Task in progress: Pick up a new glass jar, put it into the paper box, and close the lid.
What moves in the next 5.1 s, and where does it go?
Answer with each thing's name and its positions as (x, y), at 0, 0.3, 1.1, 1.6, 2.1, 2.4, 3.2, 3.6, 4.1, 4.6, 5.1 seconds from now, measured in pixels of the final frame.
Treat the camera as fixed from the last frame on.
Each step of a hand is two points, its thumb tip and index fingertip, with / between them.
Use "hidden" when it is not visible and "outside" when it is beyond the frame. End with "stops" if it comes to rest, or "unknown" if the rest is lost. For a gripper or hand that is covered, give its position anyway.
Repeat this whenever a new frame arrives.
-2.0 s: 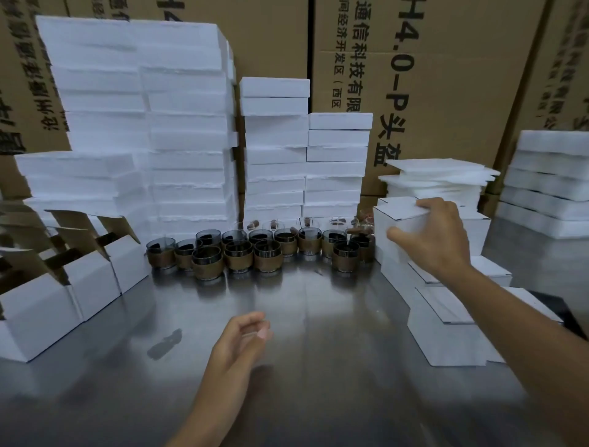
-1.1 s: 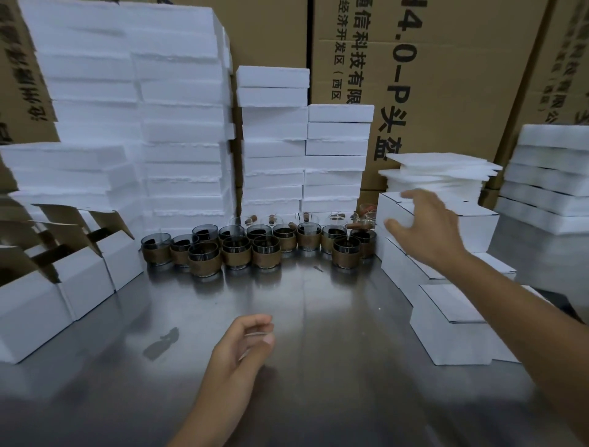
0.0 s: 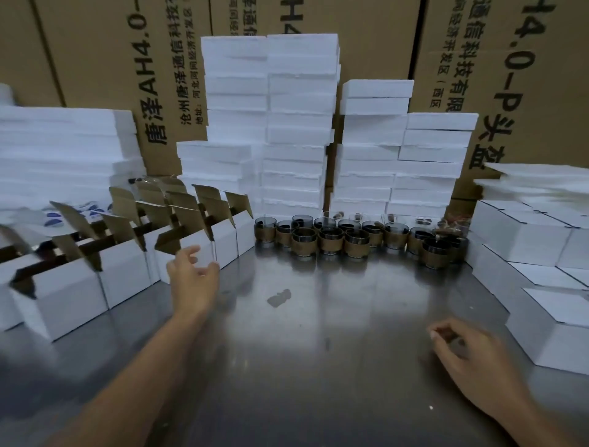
white paper box: (187, 256) (188, 257) (302, 277) (344, 291) (342, 278) (338, 276) stops
glass jar with brown sleeve: (356, 245) (356, 245) (356, 245) (356, 245) hidden hidden (397, 259) (396, 284) (376, 306) (387, 296) (386, 295)
left hand: (211, 258)/(197, 243) (184, 262)/(174, 250) (317, 279)/(311, 273) (361, 295)/(353, 289) (384, 297)/(380, 297) (374, 304)/(373, 302) (369, 291)/(373, 290) (367, 287)/(372, 282) (372, 301)/(374, 295) (368, 295)/(373, 287) (367, 298)/(366, 282)
right hand: (432, 339)/(427, 340) (433, 339)/(429, 339) (432, 333)/(432, 337) (425, 332)/(425, 337) (372, 260)/(373, 245) (357, 250)/(360, 226) (382, 252)/(409, 241) (395, 268)/(414, 259) (390, 295)/(384, 281) (402, 288)/(380, 295) (406, 291)/(373, 293)

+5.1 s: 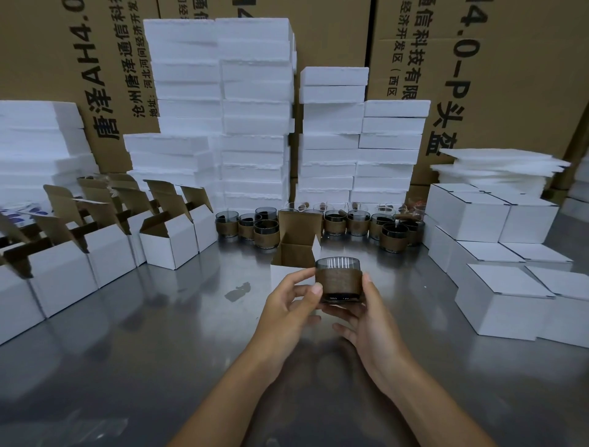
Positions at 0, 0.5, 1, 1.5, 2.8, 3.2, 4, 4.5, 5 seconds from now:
white paper box: (294, 263) (294, 263) (294, 263) (294, 263) (294, 263) (294, 263) (298, 275) (341, 302) (347, 312)
glass jar with brown sleeve: (339, 280) (334, 288) (335, 290) (333, 290) (337, 299) (338, 289) (337, 271) (340, 263) (356, 261)
left hand: (319, 284)/(319, 268) (309, 277)/(326, 277) (311, 279)/(333, 278) (323, 299)/(326, 264) (324, 281)/(331, 282) (317, 278)/(319, 266) (294, 274)/(297, 271) (332, 298)/(328, 294) (342, 304)/(333, 306)
right hand: (358, 275)/(327, 279) (321, 294)/(336, 274) (312, 307)/(338, 272) (315, 314)/(336, 272) (347, 272)/(328, 288) (345, 279)/(339, 279) (320, 288)/(352, 247) (322, 287)/(355, 240) (341, 279)/(356, 245)

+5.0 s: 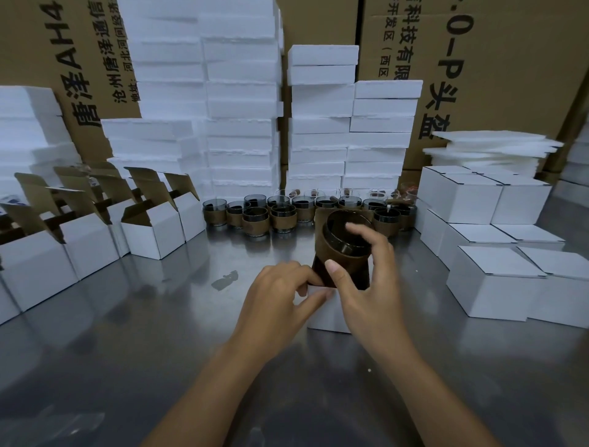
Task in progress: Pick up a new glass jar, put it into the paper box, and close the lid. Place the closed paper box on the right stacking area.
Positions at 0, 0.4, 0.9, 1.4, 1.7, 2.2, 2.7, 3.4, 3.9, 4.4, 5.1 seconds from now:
white paper box: (335, 297) (333, 297) (329, 294) (331, 293) (326, 296) (325, 297) (322, 298) (319, 295) (324, 284) (420, 218) (542, 208)
glass jar with brown sleeve: (343, 244) (338, 254) (328, 272) (331, 276) hidden hidden hidden hidden hidden hidden hidden
left hand: (329, 289)/(321, 291) (325, 289)/(314, 290) (327, 289)/(314, 291) (304, 257)/(292, 237) (313, 269)/(295, 242) (309, 269)/(310, 255) (296, 256)/(311, 257) (297, 272)/(300, 252) (305, 274)/(298, 251) (292, 268)/(292, 255) (292, 266)/(297, 255)
right hand: (328, 263)/(342, 226) (319, 270)/(341, 267) (329, 271)/(331, 291) (356, 259)/(367, 240) (342, 271)/(349, 239) (356, 247)/(336, 254) (325, 272)/(326, 255) (326, 276)/(337, 255) (301, 293)/(354, 249) (410, 223)/(462, 177) (519, 208)/(583, 184)

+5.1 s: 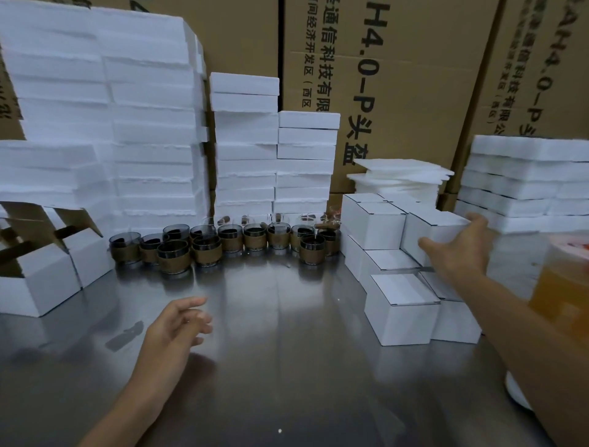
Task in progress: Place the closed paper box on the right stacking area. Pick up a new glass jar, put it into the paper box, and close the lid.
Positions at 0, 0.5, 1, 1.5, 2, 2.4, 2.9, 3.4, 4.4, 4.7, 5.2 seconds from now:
white paper box: (35, 280) (35, 280) (35, 280) (35, 280) (30, 280) (67, 268) (222, 303) (228, 304) (233, 297) (228, 295) (223, 300)
glass jar with brown sleeve: (312, 252) (312, 252) (312, 252) (312, 252) (312, 252) (312, 252) (312, 252) (312, 252) (311, 251) (312, 260) (299, 262)
left hand: (203, 314)/(209, 301) (206, 314)/(211, 301) (186, 324)/(192, 312) (107, 280)/(110, 269) (17, 289)/(11, 272) (72, 271)/(71, 264) (226, 305)/(228, 297) (224, 309)/(221, 290) (233, 320)/(223, 319) (235, 312)/(226, 319) (230, 308)/(229, 315)
right hand: (419, 236)/(464, 214) (416, 216)/(460, 192) (257, 321)/(250, 326) (262, 330)/(255, 337) (259, 331)/(253, 335) (260, 329)/(254, 335) (268, 317)/(262, 318) (271, 314)/(266, 318) (307, 256)/(313, 240) (297, 259)/(315, 257) (300, 251)/(318, 243)

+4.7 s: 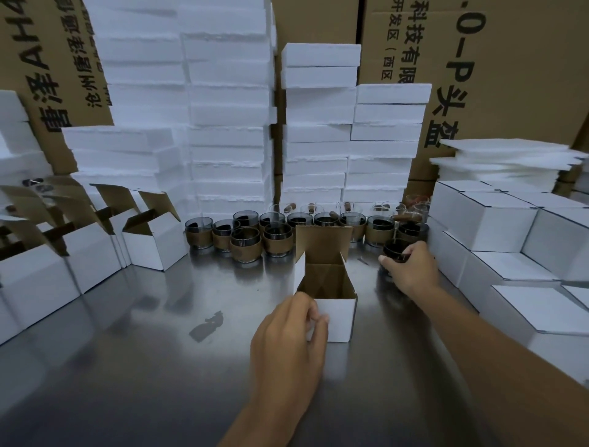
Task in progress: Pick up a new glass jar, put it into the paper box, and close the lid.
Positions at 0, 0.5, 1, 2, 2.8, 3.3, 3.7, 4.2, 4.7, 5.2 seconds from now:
glass jar with brown sleeve: (398, 258) (412, 264) (370, 336) (376, 324) (369, 328) (366, 331) (363, 324) (364, 325) (368, 325) (375, 334)
left hand: (325, 316)/(317, 324) (325, 313)/(326, 322) (349, 316)/(360, 309) (368, 331)/(347, 304) (329, 314)/(356, 314) (330, 319)/(352, 307) (328, 321)/(344, 296) (336, 331)/(343, 301) (331, 317)/(347, 290) (357, 337)/(355, 308)
right hand: (379, 255)/(401, 254) (419, 253)/(436, 242) (381, 344)/(364, 311) (403, 313)/(351, 314) (354, 340)/(380, 300) (339, 359)/(379, 306) (343, 365)/(377, 299) (350, 359)/(378, 296) (377, 324)/(372, 296) (396, 305)/(362, 328)

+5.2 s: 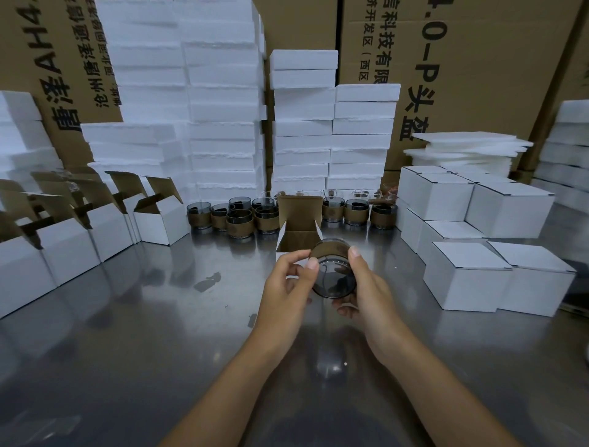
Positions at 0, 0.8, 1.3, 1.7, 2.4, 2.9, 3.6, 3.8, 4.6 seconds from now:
white paper box: (298, 248) (300, 259) (336, 293) (342, 299) (341, 297) (338, 295) (332, 295) (330, 296) (326, 298)
glass jar with brown sleeve: (332, 268) (334, 249) (341, 237) (352, 250) (344, 263) (339, 278) hidden hidden hidden
left hand: (314, 262)/(318, 250) (293, 266)/(289, 247) (331, 282)/(325, 281) (339, 290)/(327, 287) (332, 292)/(326, 287) (337, 284)/(329, 277) (317, 272)/(308, 234) (311, 278)/(318, 249) (307, 272)/(317, 250)
right hand: (349, 248)/(325, 269) (325, 266)/(354, 222) (331, 260)/(350, 233) (328, 259)/(361, 245) (331, 272)/(342, 271) (363, 252)/(345, 247) (345, 269)/(348, 238) (355, 258)/(341, 256) (331, 272)/(326, 267)

